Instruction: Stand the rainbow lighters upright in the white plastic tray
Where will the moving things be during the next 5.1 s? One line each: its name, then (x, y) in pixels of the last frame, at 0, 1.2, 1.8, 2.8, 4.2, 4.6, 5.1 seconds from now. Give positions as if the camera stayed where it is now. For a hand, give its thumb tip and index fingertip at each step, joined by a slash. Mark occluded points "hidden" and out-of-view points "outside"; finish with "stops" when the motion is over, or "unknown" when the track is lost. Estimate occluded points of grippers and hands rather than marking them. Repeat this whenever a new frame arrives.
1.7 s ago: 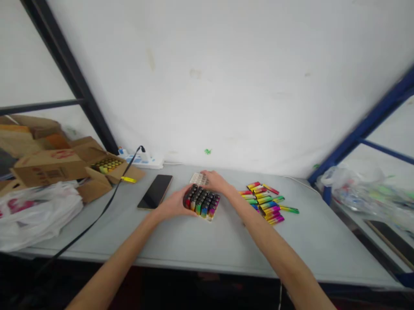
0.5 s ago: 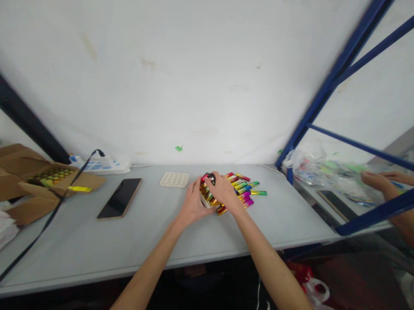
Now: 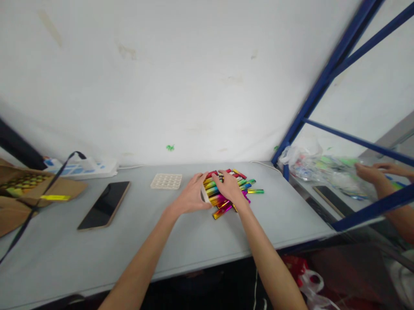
white plastic tray: (204, 193) (206, 190) (210, 191) (210, 192) (208, 194) (204, 193) (194, 195)
bunch of rainbow lighters: (214, 188) (214, 192) (219, 189) (220, 190) (221, 201) (219, 201) (217, 204)
left hand: (211, 205)/(211, 173) (211, 204)/(207, 171) (214, 204)/(210, 172) (215, 204)/(212, 175) (211, 207)/(211, 178) (209, 207)/(208, 180) (199, 208)/(199, 186)
right hand: (213, 174)/(216, 171) (207, 180)/(206, 177) (220, 175)/(218, 178) (226, 173)/(224, 178) (209, 189)/(208, 188) (212, 185)/(208, 183) (209, 188)/(204, 186)

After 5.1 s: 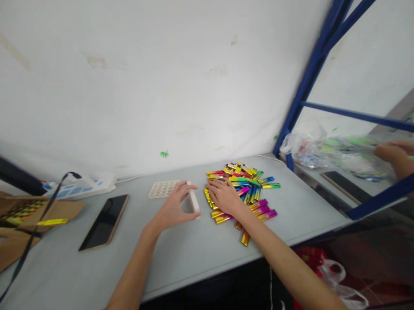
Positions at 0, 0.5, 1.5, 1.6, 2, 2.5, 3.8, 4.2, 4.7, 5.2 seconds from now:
white plastic tray: (193, 201) (160, 221) (172, 204) (180, 205) (189, 205) (189, 204) (196, 217) (187, 221) stops
white plastic tray: (164, 189) (164, 189) (176, 187) (181, 188) (189, 189) (189, 189) (197, 198) (188, 201) stops
red and gold lighter: hidden hidden hidden hidden hidden hidden (192, 169) (193, 173) (195, 182) (192, 183)
left hand: (200, 213)/(198, 190) (165, 234)/(157, 213) (182, 212)/(177, 188) (188, 212)/(183, 180) (196, 217)/(189, 184) (196, 218)/(189, 184) (207, 235)/(195, 193) (182, 196)/(181, 182) (180, 195)/(181, 191) (179, 196)/(182, 193)
right hand: (209, 191)/(205, 189) (210, 186)/(206, 186) (181, 198)/(177, 190) (186, 200)/(182, 192) (193, 203)/(189, 193) (193, 203)/(188, 195) (198, 166)/(200, 166) (193, 166)/(195, 172) (188, 182)/(201, 191) (185, 184)/(198, 191)

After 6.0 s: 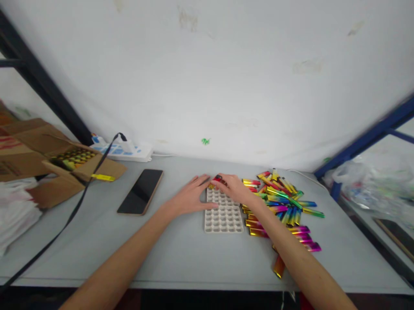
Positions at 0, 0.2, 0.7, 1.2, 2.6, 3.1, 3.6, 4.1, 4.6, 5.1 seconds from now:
red and gold lighter: hidden hidden (254, 178) (251, 169) (249, 185) (248, 184) (230, 183) (215, 185) (210, 185) (210, 185)
right hand: (211, 182)/(214, 187) (208, 187)/(208, 187) (249, 180)/(248, 178) (249, 170)/(248, 170) (233, 179)/(245, 193) (233, 179)/(242, 192) (221, 182)/(224, 188) (210, 189)/(212, 187) (221, 200)/(224, 195) (230, 207)/(227, 205)

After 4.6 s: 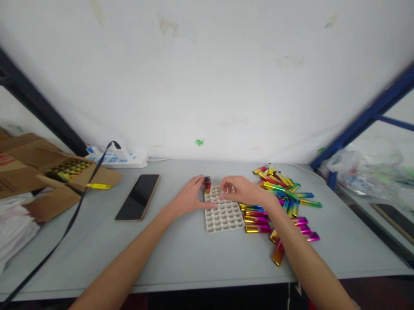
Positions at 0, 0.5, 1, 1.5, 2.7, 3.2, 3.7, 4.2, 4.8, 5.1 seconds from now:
red and gold lighter: hidden hidden hidden (264, 168) (242, 173) (237, 184) (234, 184) (223, 185) (207, 188) (205, 186)
right hand: (219, 199)/(221, 195) (228, 206)/(225, 204) (226, 206)/(225, 203) (257, 166)/(261, 165) (239, 168)/(235, 171) (223, 179)/(238, 192) (224, 180)/(235, 192) (218, 181)/(224, 192) (207, 191)/(209, 191) (203, 193)/(208, 194)

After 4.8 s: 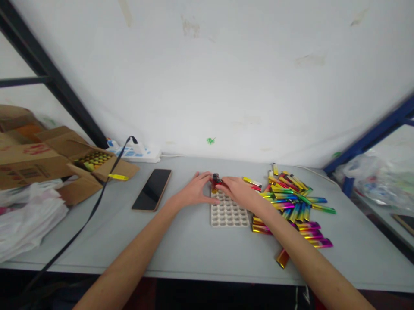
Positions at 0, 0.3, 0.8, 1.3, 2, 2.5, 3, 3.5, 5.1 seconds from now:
red and gold lighter: hidden hidden (275, 174) (279, 181) (257, 168) (245, 175) (246, 185) (243, 187) (216, 189)
right hand: (217, 187)/(218, 188) (213, 189)/(217, 190) (272, 172)/(272, 173) (269, 181)/(274, 184) (253, 163)/(254, 169) (239, 173)/(238, 183) (244, 169)/(247, 194) (240, 177)/(244, 192) (214, 189)/(217, 190)

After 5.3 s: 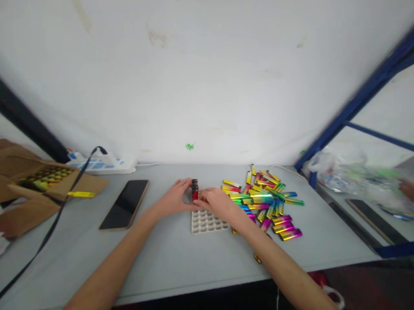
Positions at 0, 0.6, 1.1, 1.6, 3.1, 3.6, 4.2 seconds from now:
red and gold lighter: hidden (238, 185) (238, 179) (237, 178) (214, 189) (202, 200) (193, 200)
left hand: (200, 210)/(197, 188) (200, 209)/(197, 184) (199, 209)/(196, 184) (201, 209)/(198, 186) (199, 216)/(199, 186) (198, 219)/(199, 186) (197, 212)/(197, 186)
right hand: (193, 201)/(200, 204) (233, 190)/(237, 190) (235, 174)/(236, 177) (230, 173)/(231, 182) (208, 187)/(213, 195) (196, 205)/(198, 200) (219, 203)/(221, 201)

